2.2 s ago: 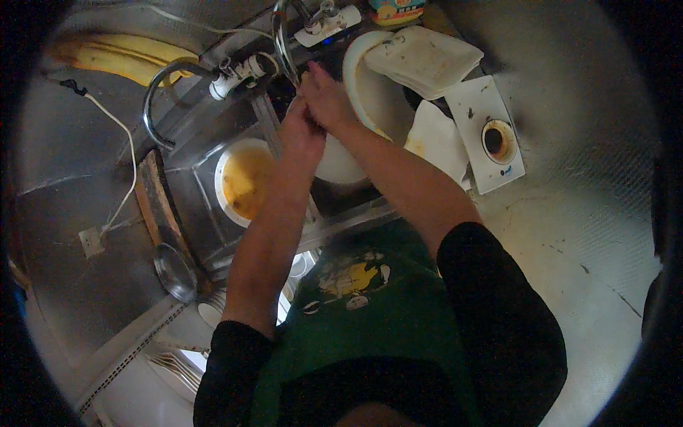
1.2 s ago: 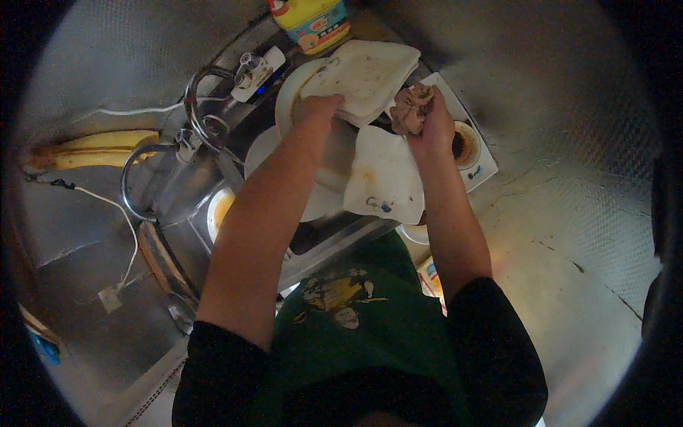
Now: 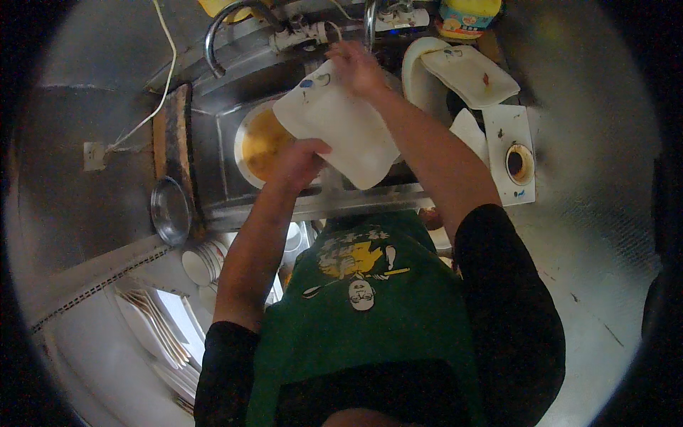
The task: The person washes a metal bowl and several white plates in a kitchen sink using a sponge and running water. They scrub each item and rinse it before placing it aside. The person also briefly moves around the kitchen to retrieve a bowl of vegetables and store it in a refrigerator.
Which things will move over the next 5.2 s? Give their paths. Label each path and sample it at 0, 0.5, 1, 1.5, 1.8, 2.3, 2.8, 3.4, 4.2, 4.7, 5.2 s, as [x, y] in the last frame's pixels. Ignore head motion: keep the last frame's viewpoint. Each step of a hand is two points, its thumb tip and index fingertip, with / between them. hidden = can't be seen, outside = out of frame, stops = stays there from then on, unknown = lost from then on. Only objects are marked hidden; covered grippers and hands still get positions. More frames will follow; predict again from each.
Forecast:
brownish dishcloth: [341, 60] [341, 71] [342, 74] [346, 75] [302, 81] [302, 78] [374, 79] [423, 123] [401, 126] [335, 109] [354, 72]
white square plate with blue motif: [339, 124] [310, 105] [311, 105] [311, 98] [337, 96] [335, 97] [315, 96] [388, 82] [333, 124] [316, 96] [320, 111]
left hand: [325, 144]/[330, 127] [304, 140]/[305, 121] [305, 141]/[306, 125] [304, 140]/[302, 118] [320, 142]/[321, 123] [313, 133]/[314, 116] [299, 140]/[296, 121] [328, 95]/[336, 94] [288, 125]/[292, 117] [310, 135]/[305, 112] [303, 147]/[296, 120]
right hand: [332, 65]/[334, 57] [344, 82]/[337, 71] [336, 87]/[331, 75] [345, 91]/[337, 75] [302, 103]/[293, 86] [298, 110]/[294, 96] [364, 77]/[368, 71] [408, 128]/[416, 123] [403, 135]/[400, 116] [330, 127]/[326, 98] [344, 78]/[351, 67]

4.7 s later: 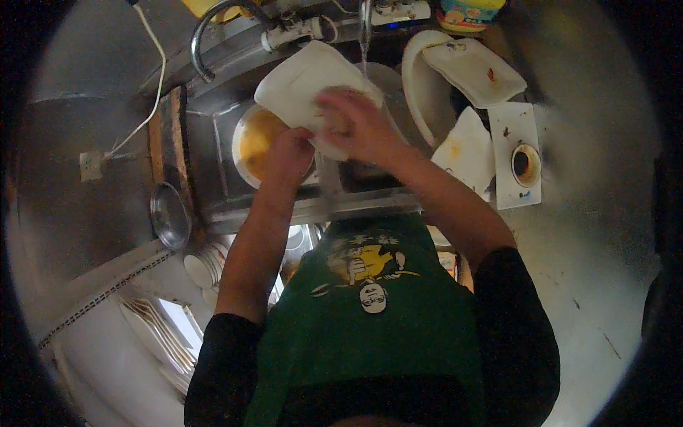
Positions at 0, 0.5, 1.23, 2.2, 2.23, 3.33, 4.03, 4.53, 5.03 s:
brownish dishcloth: [335, 113] [355, 70] [387, 146] stops
white square plate with blue motif: [316, 96] [321, 113] [390, 79] [367, 97] [360, 95] [320, 110] [386, 116] [403, 62] [303, 94]
left hand: [310, 135]/[305, 111] [302, 150]/[295, 120] [331, 105]/[337, 92] [313, 97]/[315, 97] [307, 98]/[308, 97] [258, 108]/[270, 118] [302, 117]/[310, 113] [403, 89]/[407, 68] [300, 103]/[300, 87]
right hand: [331, 129]/[326, 99] [346, 75]/[353, 63] [444, 104]/[437, 90] [411, 150]/[404, 126] [406, 145]/[398, 122] [381, 70]/[370, 78] [422, 123]/[405, 108] [420, 109]/[426, 81] [392, 95]/[383, 89]

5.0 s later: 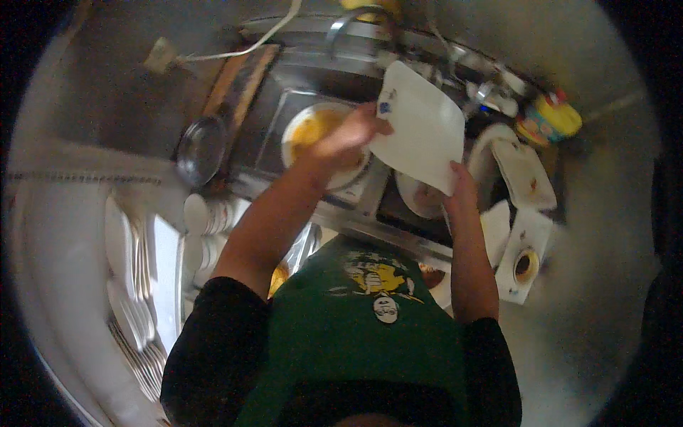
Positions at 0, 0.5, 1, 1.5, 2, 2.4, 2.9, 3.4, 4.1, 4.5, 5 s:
brownish dishcloth: [429, 196] [432, 189] [429, 174] [452, 145] [506, 211] [521, 228] [539, 231] [379, 112] [388, 129] [440, 116] [411, 97]
white square plate with blue motif: [419, 126] [245, 97] [238, 83] [244, 84] stops
white square plate with blue motif: [525, 174] [525, 174] [525, 174] [525, 174] [526, 174] [519, 174] [489, 168] [425, 151] [393, 122] [393, 127] [413, 144]
left hand: [393, 129]/[395, 115] [252, 114]/[253, 110] [243, 102]/[249, 104] [453, 125]/[459, 129] [499, 167]/[495, 169] [495, 160]/[494, 153] [455, 167]/[453, 160] [391, 160]/[396, 142] [367, 154]/[367, 133] [370, 161]/[370, 139] [384, 170]/[386, 163]
right hand: [456, 161]/[448, 152] [425, 186]/[435, 169] [448, 169]/[446, 165] [461, 132]/[461, 128] [523, 210]/[521, 200] [537, 227]/[535, 219] [552, 230]/[552, 220] [368, 132]/[367, 114] [379, 144]/[380, 132] [433, 115]/[435, 108] [391, 107]/[401, 92]

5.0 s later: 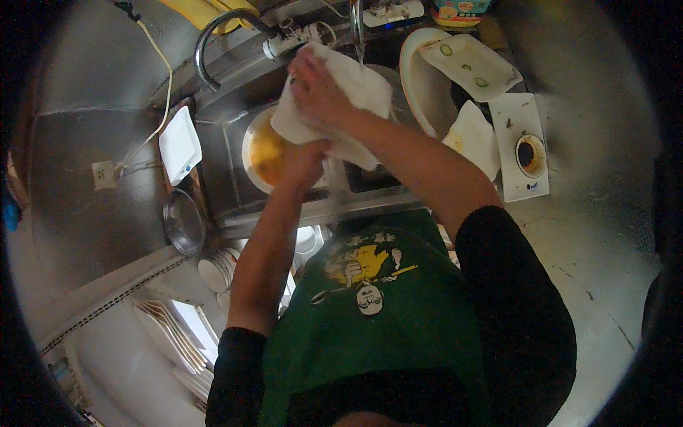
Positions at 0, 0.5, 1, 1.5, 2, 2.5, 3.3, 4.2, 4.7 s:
brownish dishcloth: [304, 66] [329, 65] [368, 71] [423, 141] [419, 137] [321, 115] [366, 97] [524, 126] [410, 112]
white square plate with blue motif: [333, 107] [341, 110] [302, 99] [377, 97] [361, 144] [330, 102] [310, 105] [458, 84] [228, 159]
left hand: [327, 145]/[326, 138] [330, 155]/[326, 139] [283, 141]/[284, 127] [321, 103]/[330, 102] [307, 116]/[322, 106] [308, 139]/[303, 120] [281, 147]/[280, 122] [373, 69]/[396, 72] [214, 196]/[218, 173]
right hand: [296, 87]/[297, 67] [322, 67]/[326, 48] [364, 72]/[369, 60] [420, 118]/[427, 114] [422, 152]/[421, 141] [295, 131]/[291, 106] [362, 85]/[364, 78] [552, 119]/[546, 107] [430, 83]/[411, 80]

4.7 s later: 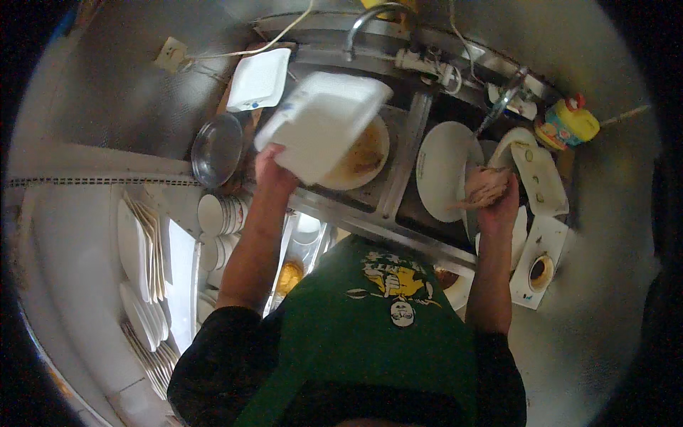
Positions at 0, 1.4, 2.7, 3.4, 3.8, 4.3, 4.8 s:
brownish dishcloth: [485, 187] [528, 168] [426, 139] [415, 125] [448, 144] [547, 165] [549, 146]
white square plate with blue motif: [322, 124] [259, 76] stops
white square plate with red and grey motif: [540, 179] [540, 179] [442, 135] [401, 135] [438, 182] [548, 175] [547, 151]
left hand: [282, 146]/[294, 128] [470, 146]/[473, 141] [410, 145]/[413, 122] [375, 146]/[376, 131] [385, 181]/[399, 164] [516, 170]/[521, 163] [521, 149]/[525, 145]
right hand: [512, 176]/[500, 164] [548, 170]/[545, 164] [426, 142]/[423, 127] [409, 121]/[409, 113] [448, 153]/[447, 138] [575, 95]/[576, 90] [552, 92]/[549, 87]

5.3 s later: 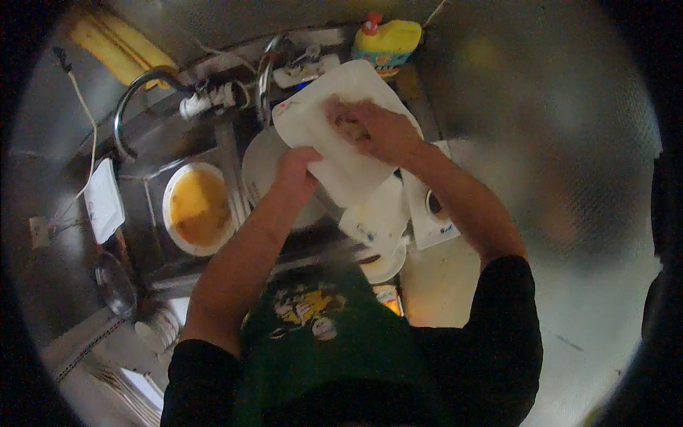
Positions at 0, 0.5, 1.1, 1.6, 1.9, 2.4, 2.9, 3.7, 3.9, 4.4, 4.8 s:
brownish dishcloth: [348, 120] [227, 187] [217, 202] [205, 194] [225, 133] [231, 131] [251, 158] [252, 170] [240, 176] [236, 174] [289, 224]
white square plate with red and grey motif: [345, 131] [246, 210] [204, 209] [213, 200] [244, 203] [244, 202] [208, 203] [211, 197] [211, 193] [231, 208] [221, 186]
left hand: [317, 154]/[325, 138] [238, 212]/[242, 191] [207, 217]/[209, 189] [207, 214]/[212, 188] [233, 216]/[232, 188] [233, 220]/[234, 201] [193, 225]/[193, 193] [166, 213]/[174, 191] [186, 214]/[188, 193] [206, 231]/[207, 198] [190, 224]/[192, 193]
right hand: [358, 136]/[350, 120] [236, 208]/[225, 183] [230, 213]/[219, 195] [216, 200]/[206, 189] [225, 145]/[221, 125] [234, 136]/[233, 123] [251, 167]/[246, 150] [270, 183]/[258, 166] [261, 195]/[249, 177] [222, 145]/[222, 130] [283, 162]/[277, 157]

